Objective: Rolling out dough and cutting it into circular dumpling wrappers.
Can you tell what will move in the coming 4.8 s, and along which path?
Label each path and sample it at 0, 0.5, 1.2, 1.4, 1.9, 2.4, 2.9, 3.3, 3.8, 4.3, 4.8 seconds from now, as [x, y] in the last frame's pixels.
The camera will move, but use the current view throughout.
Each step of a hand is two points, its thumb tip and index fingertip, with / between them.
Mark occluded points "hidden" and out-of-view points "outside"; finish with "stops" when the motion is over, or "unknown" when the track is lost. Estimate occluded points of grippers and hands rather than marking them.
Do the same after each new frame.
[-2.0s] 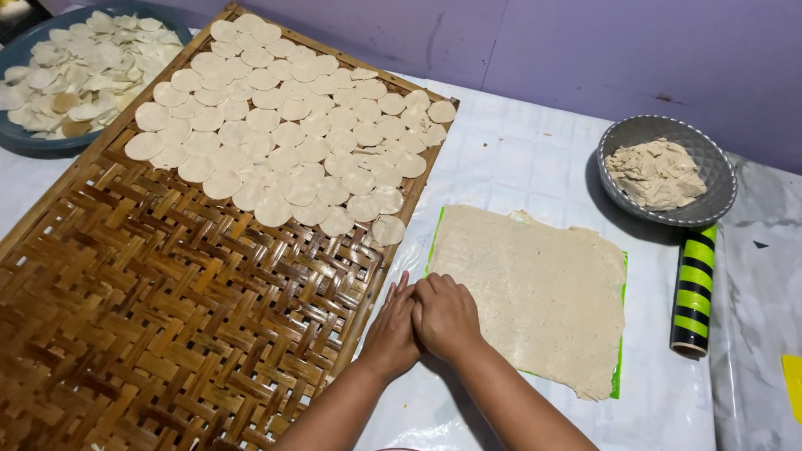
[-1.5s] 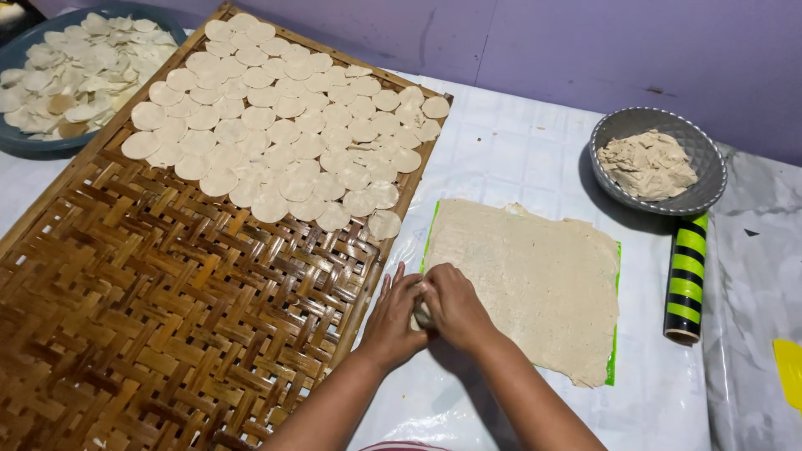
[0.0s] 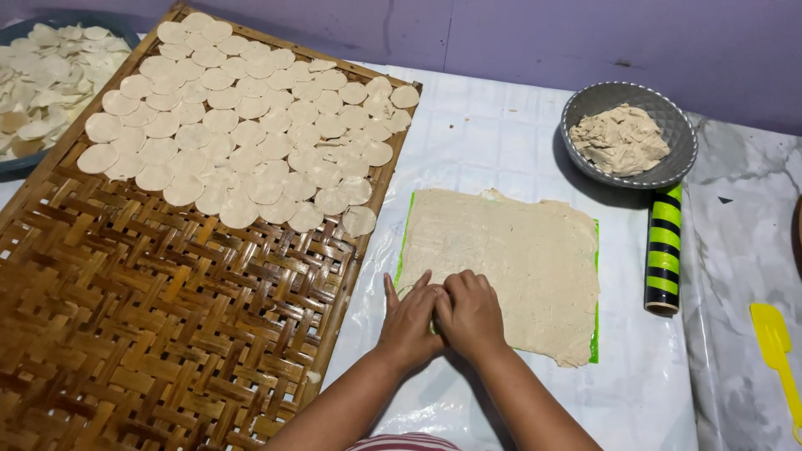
round clear dough cutter: hidden hidden [458, 309] [460, 309] [502, 317] [494, 318] [506, 320] [517, 322] [530, 325] [543, 327] [552, 328]
left hand: [457, 336]/[445, 289] [447, 332]/[442, 290] [465, 333]/[453, 279] [469, 333]/[458, 283] [504, 344]/[500, 290] [500, 346]/[496, 291] [486, 339]/[488, 293] [490, 334]/[491, 287] [527, 352]/[525, 297] [540, 358]/[536, 302] [530, 347]/[535, 299]
right hand: [440, 292]/[446, 287] [442, 294]/[444, 289] [490, 282]/[496, 267] [540, 305]/[543, 290] [567, 330]/[568, 316] [508, 285]/[508, 291] [485, 293]/[486, 292] [493, 290]/[494, 294] [580, 308]/[573, 308] [592, 324]/[584, 324] [536, 298]/[538, 297]

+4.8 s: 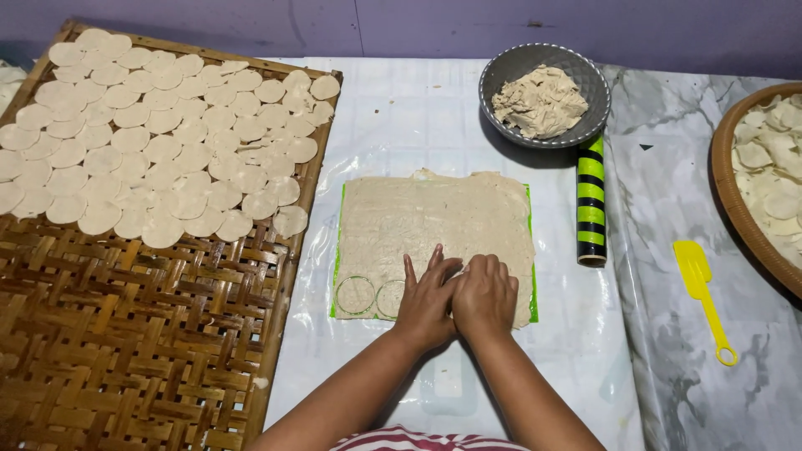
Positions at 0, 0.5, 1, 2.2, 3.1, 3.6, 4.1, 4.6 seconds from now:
round clear dough cutter: [483, 298] [491, 298] [499, 298] [499, 301] [478, 288] [344, 255] [346, 252] [336, 262]
left hand: [466, 320]/[465, 273] [471, 310]/[461, 267] [507, 324]/[490, 276] [512, 324]/[503, 275] [481, 313]/[462, 266] [361, 275]/[328, 239] [360, 275]/[334, 242] [353, 273]/[329, 239]
right hand: [465, 272]/[468, 271] [460, 269]/[463, 268] [565, 283]/[564, 268] [507, 272]/[508, 274] [511, 268]/[512, 260] [486, 290]/[479, 286] [455, 284]/[448, 282] [321, 262]/[330, 237]

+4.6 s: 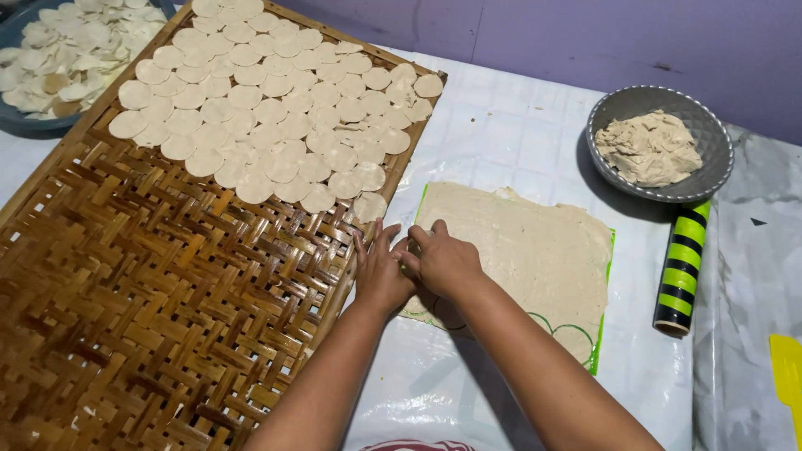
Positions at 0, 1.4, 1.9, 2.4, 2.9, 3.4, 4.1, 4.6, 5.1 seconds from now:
round clear dough cutter: [411, 259] [458, 274] [451, 274] [452, 271] [497, 285] [489, 285] [505, 283] [535, 295] [530, 293]
left hand: [424, 274]/[408, 235] [389, 286]/[400, 256] stops
right hand: [400, 257]/[412, 234] [442, 266]/[455, 255] [436, 270]/[449, 257] [441, 266]/[453, 253] [482, 275]/[494, 265] [476, 281]/[487, 271] [496, 273]/[506, 264] [521, 286]/[532, 278] [517, 285]/[528, 278]

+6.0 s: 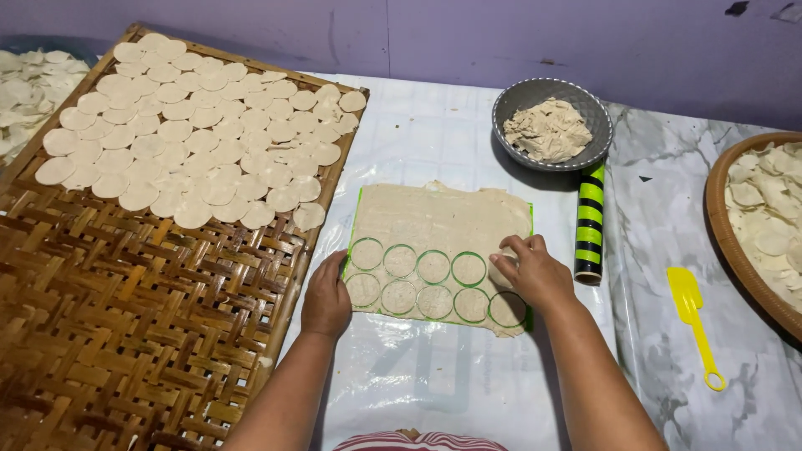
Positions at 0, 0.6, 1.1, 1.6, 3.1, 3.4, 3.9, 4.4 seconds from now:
round clear dough cutter: [505, 268] [499, 270] [497, 271] [421, 236] [368, 216] [394, 224] stops
right hand: [493, 258]/[504, 251] [487, 262]/[497, 259] [485, 264]/[496, 259] [409, 226]/[422, 218] [355, 203]/[369, 197] [381, 213]/[396, 208] [377, 216]/[392, 212] [377, 219]/[392, 212]

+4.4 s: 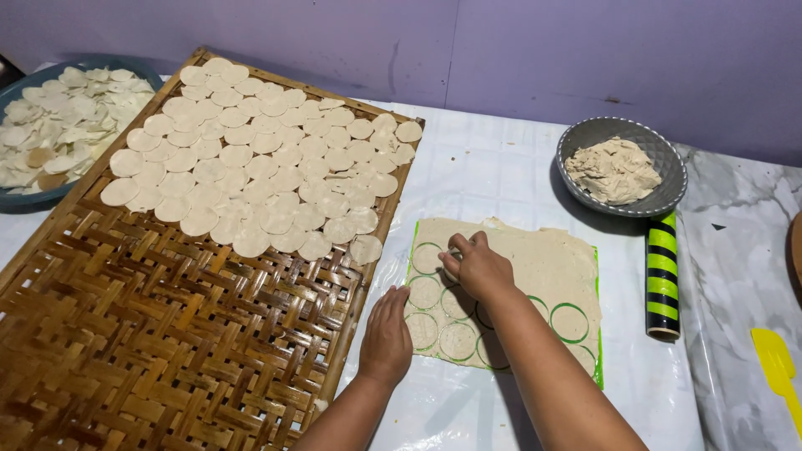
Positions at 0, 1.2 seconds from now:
round clear dough cutter: [454, 261] [491, 272]
right hand: [440, 257]/[452, 250] [477, 262]/[488, 258]

